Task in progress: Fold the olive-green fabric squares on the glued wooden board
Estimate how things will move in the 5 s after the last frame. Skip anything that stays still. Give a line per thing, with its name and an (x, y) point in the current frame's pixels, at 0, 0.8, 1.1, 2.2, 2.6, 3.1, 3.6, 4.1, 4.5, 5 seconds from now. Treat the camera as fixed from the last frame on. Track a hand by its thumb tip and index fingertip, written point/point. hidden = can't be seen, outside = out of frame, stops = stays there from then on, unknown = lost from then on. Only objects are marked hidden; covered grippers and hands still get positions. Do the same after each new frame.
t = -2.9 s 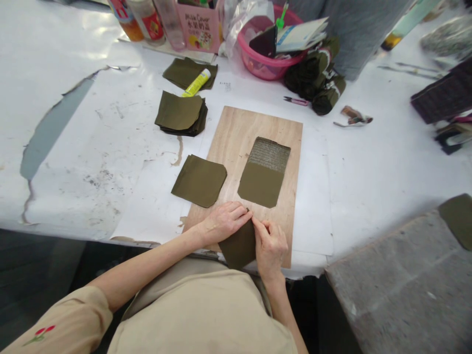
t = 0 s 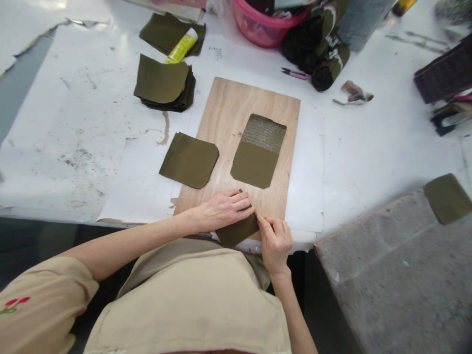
olive-green fabric square: (236, 227) (237, 229) (237, 230) (239, 230) (236, 226) (234, 219) (232, 222) (216, 186) (193, 161) (194, 163)
left hand: (244, 212)/(252, 212) (246, 214)/(254, 215) (246, 215)/(255, 216) (244, 218)/(260, 220) (241, 213)/(252, 210) (231, 197)/(236, 193) (233, 199)/(242, 195) (201, 172)/(206, 174) (166, 153)/(172, 143) (174, 155)/(180, 150)
right hand: (262, 224)/(258, 215) (264, 227)/(260, 219) (264, 228)/(260, 221) (273, 238)/(265, 229) (263, 230)/(259, 219) (259, 219)/(261, 214) (249, 209)/(252, 215) (265, 197)/(262, 196) (253, 190)/(253, 188) (245, 176)/(245, 173)

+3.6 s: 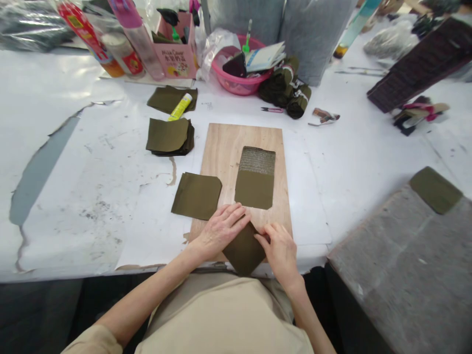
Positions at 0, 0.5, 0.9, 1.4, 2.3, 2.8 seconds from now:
olive-green fabric square: (244, 248) (224, 216) (201, 196) (201, 197) (194, 195) (194, 195)
olive-green fabric square: (254, 188) (254, 188) (254, 188) (253, 184) (281, 181) (264, 226)
left hand: (241, 225)/(249, 220) (210, 206)/(214, 206) (176, 193)/(181, 184) (183, 193)/(188, 188) (239, 198)/(247, 191) (243, 204)/(243, 205)
right hand: (257, 232)/(262, 238) (270, 219)/(267, 218) (258, 214)/(257, 211) (248, 202)/(247, 198) (294, 191)/(289, 193) (263, 240)/(260, 243)

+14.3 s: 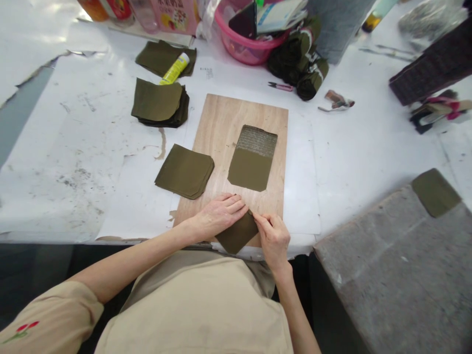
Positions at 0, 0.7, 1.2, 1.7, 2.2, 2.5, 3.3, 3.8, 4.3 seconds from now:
olive-green fabric square: (236, 229) (237, 231) (238, 232) (238, 233) (238, 231) (238, 232) (233, 223) (233, 232) (198, 179)
left hand: (239, 213)/(247, 208) (243, 217)/(251, 212) (242, 219)/(254, 214) (242, 219)/(256, 217) (244, 222)/(259, 221) (244, 221)/(259, 220) (229, 203)/(235, 196) (235, 209)/(241, 204) (176, 168)/(184, 167)
right hand: (259, 221)/(253, 215) (261, 224)/(255, 215) (263, 227)/(258, 220) (265, 229)/(259, 220) (269, 235)/(262, 224) (271, 236)/(264, 224) (262, 224)/(260, 215) (245, 214)/(248, 219) (256, 202)/(255, 202)

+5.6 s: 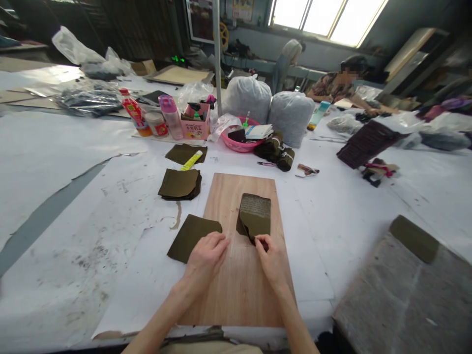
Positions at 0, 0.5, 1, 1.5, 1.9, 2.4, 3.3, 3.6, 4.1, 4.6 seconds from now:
olive-green fabric square: (252, 226) (254, 228) (292, 225) (258, 284) (250, 298) (248, 300) stops
left hand: (223, 246)/(229, 242) (246, 248)/(251, 243) (244, 242)/(245, 232) (245, 259)/(241, 262) (238, 288)/(243, 281) (249, 278)/(253, 273) (251, 274)/(256, 268) stops
right hand: (257, 240)/(255, 241) (259, 240)/(257, 243) (307, 240)/(302, 242) (252, 303)/(250, 308) (263, 281)/(262, 278) (263, 271)/(264, 275) (263, 278)/(260, 274) (264, 276)/(260, 272) stops

